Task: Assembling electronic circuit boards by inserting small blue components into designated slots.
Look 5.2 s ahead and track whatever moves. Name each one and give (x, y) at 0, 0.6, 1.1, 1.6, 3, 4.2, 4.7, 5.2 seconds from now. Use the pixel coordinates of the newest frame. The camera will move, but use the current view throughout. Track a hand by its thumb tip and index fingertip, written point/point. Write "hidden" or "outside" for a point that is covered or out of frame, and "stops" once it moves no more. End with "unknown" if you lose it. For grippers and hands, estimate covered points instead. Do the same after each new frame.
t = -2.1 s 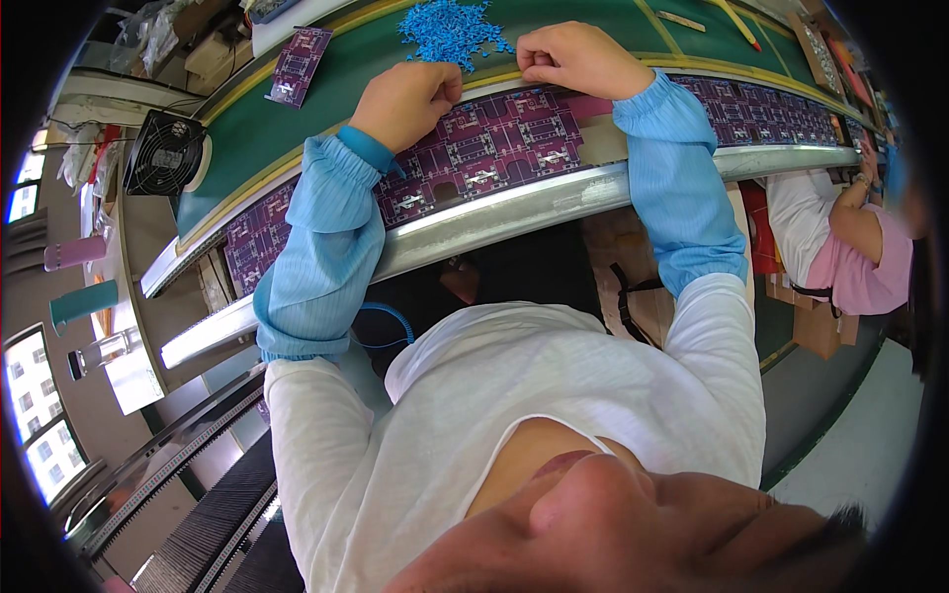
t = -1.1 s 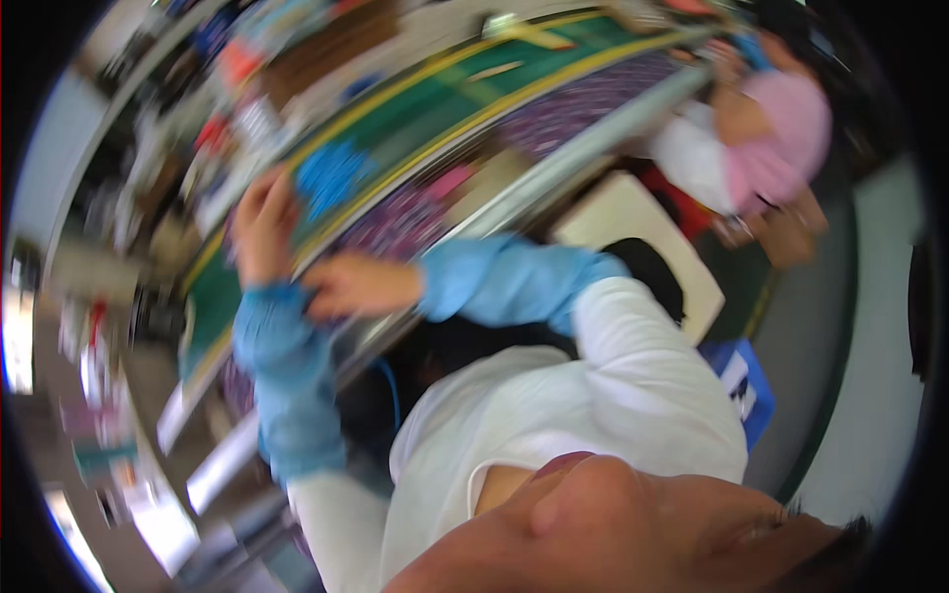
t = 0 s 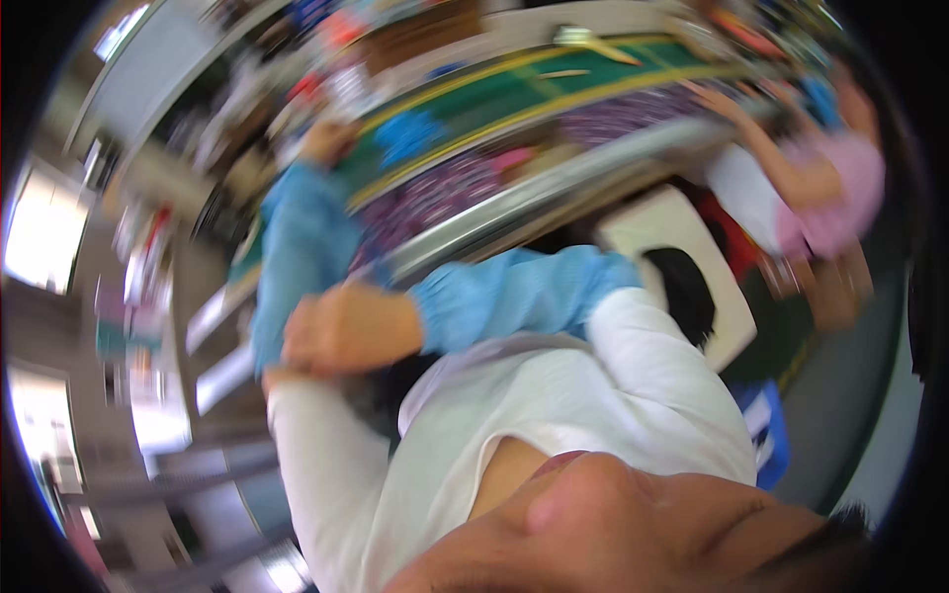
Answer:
left hand: (367, 125)/(357, 145) (326, 147)/(324, 142) (344, 183)/(347, 166) (399, 163)/(391, 157) (445, 209)/(447, 203) (390, 164)/(385, 159) (384, 156)/(379, 155) (382, 158)/(384, 150)
right hand: (319, 360)/(306, 344) (315, 422)/(311, 422) (412, 340)/(413, 331) (421, 144)/(418, 135) (415, 127)/(416, 126) (439, 144)/(436, 142) (479, 198)/(476, 199) (481, 201)/(478, 202)

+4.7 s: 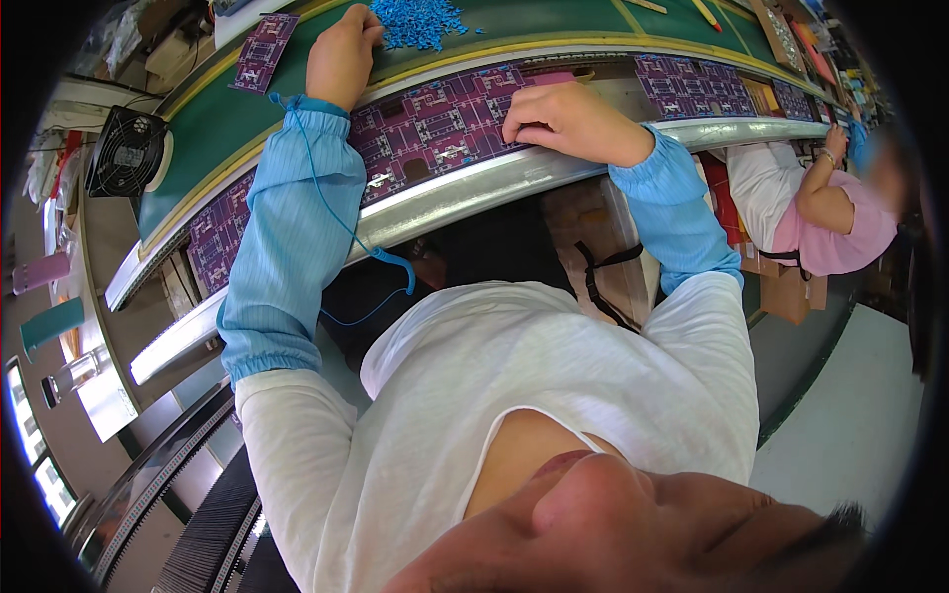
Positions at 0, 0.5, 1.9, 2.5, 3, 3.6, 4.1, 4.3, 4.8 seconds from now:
purple circuit board panel: (472, 117) (472, 117) (473, 116) (503, 112) (561, 99) stops
purple circuit board panel: (368, 156) (368, 156) (339, 157) (366, 154) (441, 126) stops
left hand: (377, 33)/(370, 31) (375, 36)/(380, 24) (413, 164)/(415, 154) (356, 188)/(354, 174) (391, 96)/(391, 88) (396, 89)/(404, 75) stops
right hand: (520, 139)/(514, 136) (522, 143)/(515, 142) (537, 135)/(533, 129) (532, 92)/(520, 76) (436, 21)/(420, 4) (446, 3)/outside stops

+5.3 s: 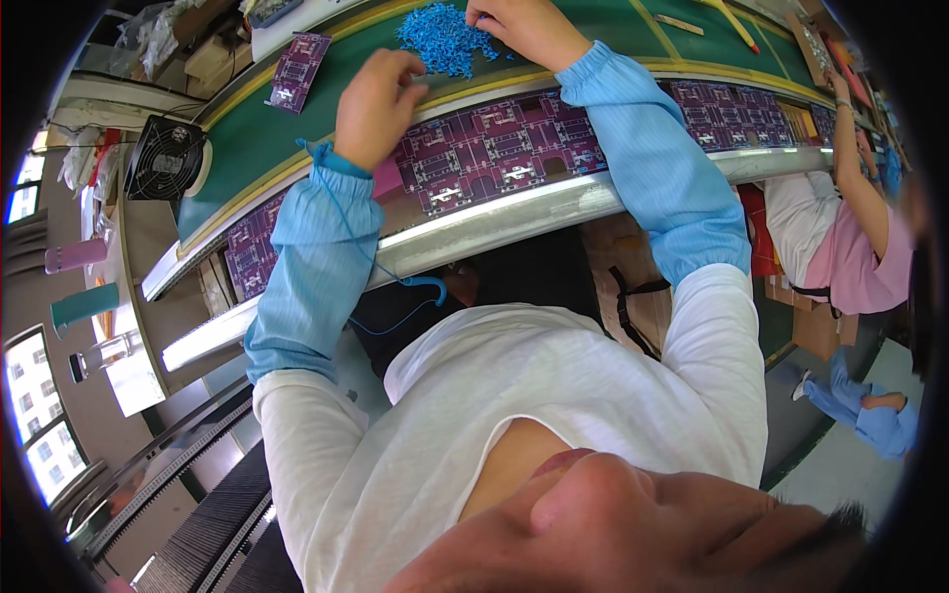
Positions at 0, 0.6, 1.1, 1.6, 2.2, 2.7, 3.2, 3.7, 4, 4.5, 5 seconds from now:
left hand: (426, 93)/(424, 74) (432, 53)/(425, 46) (425, 51)/(421, 43) (412, 116)/(419, 107) (412, 122)/(419, 105) (437, 65)/(429, 53) (430, 59)/(427, 49) (427, 58)/(426, 50) (424, 57)/(423, 50) (413, 59)/(414, 49) (455, 185)/(461, 175)
right hand: (477, 24)/(479, 20) (489, 86)/(487, 80) (480, 104)/(477, 101) (487, 79)/(483, 73) (505, 73)/(504, 65) (506, 93)/(506, 88) (507, 90)/(507, 88) (509, 61)/(511, 55) (476, 40)/(470, 28) (469, 28)/(473, 28) (468, 31)/(473, 31)

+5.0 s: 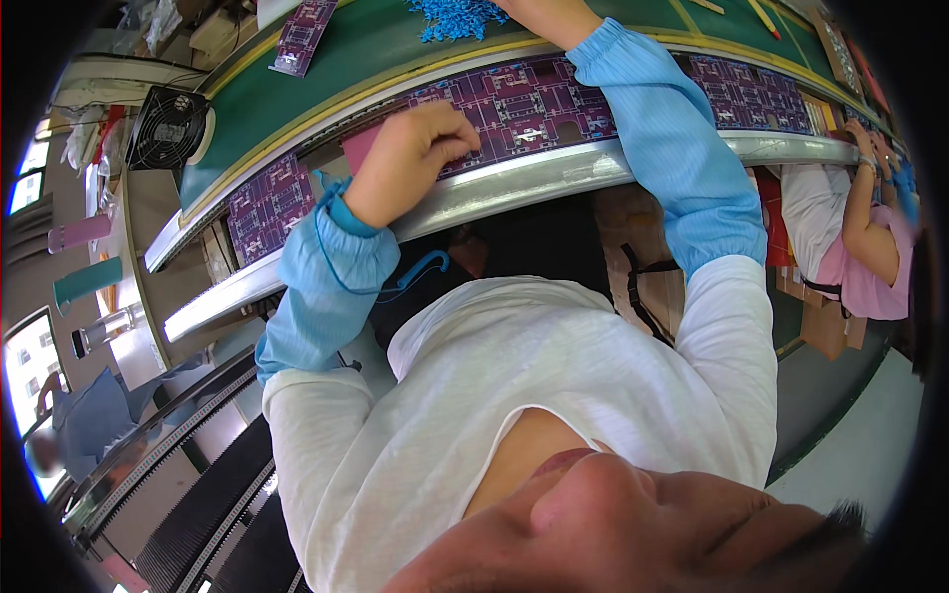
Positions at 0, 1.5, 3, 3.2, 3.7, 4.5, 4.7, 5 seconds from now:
left hand: (462, 147)/(469, 136) (431, 132)/(441, 131) (437, 165)/(442, 144) (422, 129)/(420, 115) (423, 132)/(422, 119) (420, 126)/(420, 116) stops
right hand: outside (523, 141)/(514, 142) (521, 144)/(517, 144) (524, 143)/(519, 144) (528, 145)/(522, 142) (541, 113)/(533, 109) (550, 135)/(542, 130) (550, 141)/(543, 136)

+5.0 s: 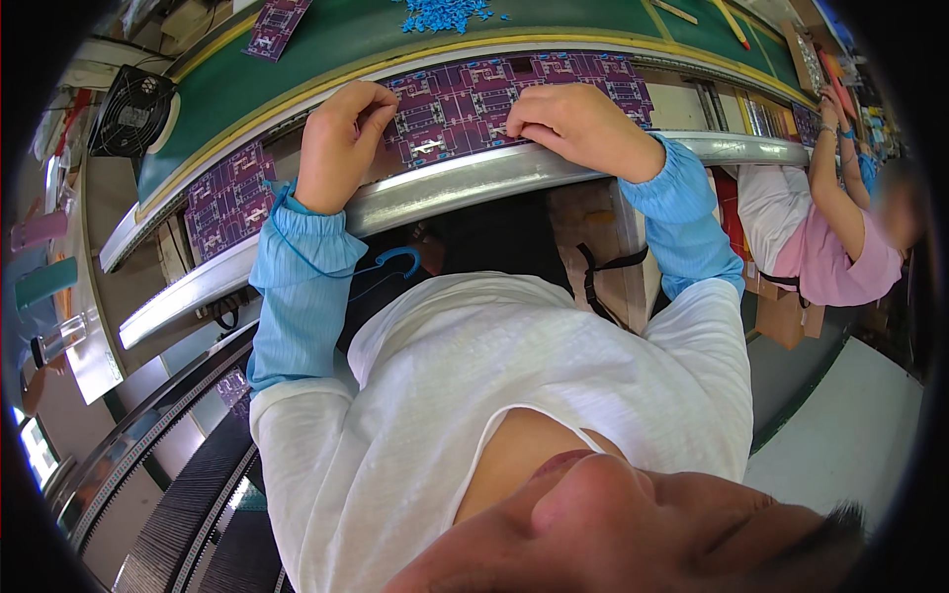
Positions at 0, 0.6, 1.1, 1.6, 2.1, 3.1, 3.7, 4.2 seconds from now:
purple circuit board panel: (599, 82) (599, 82) (620, 100) (725, 102) (740, 106) stops
purple circuit board panel: (452, 111) (452, 111) (461, 101) (641, 78) (681, 94) stops
purple circuit board panel: (230, 202) (230, 202) (230, 202) (227, 192) (458, 108) (473, 106) stops
left hand: (390, 112)/(390, 101) (390, 111)/(390, 100) (354, 103)/(350, 96) (250, 202)/(214, 188) (447, 169)/(437, 115) (410, 2)/(408, 1) (408, 18)/(414, 7) (432, 61)/(440, 48)
right hand: (525, 135)/(517, 130) (525, 135)/(521, 130) (420, 199)/(407, 167) (605, 123)/(609, 122) (510, 18)/outside outside outside outside

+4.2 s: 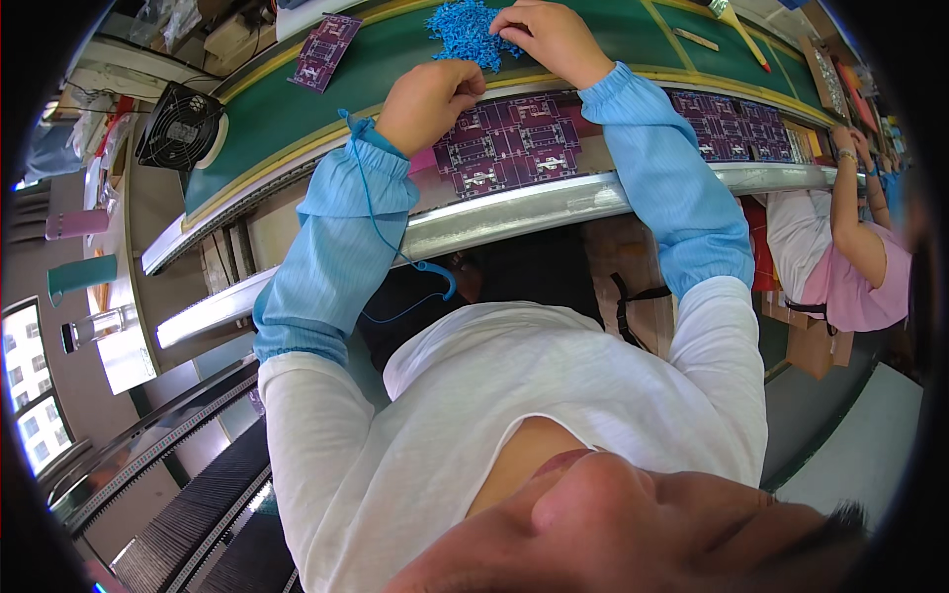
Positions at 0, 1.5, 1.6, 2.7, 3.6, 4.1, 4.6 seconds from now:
left hand: (467, 101)/(474, 88) (446, 89)/(446, 82) (445, 92)/(445, 84) (450, 105)/(458, 90) (438, 54)/(436, 51) (438, 52)/(437, 48) (481, 144)/(487, 136)
right hand: (502, 35)/(506, 31) (521, 94)/(515, 93) (522, 96)/(515, 94) (513, 29)/(516, 23) (537, 87)/(534, 83) (537, 93)/(534, 91) (542, 70)/(546, 62)

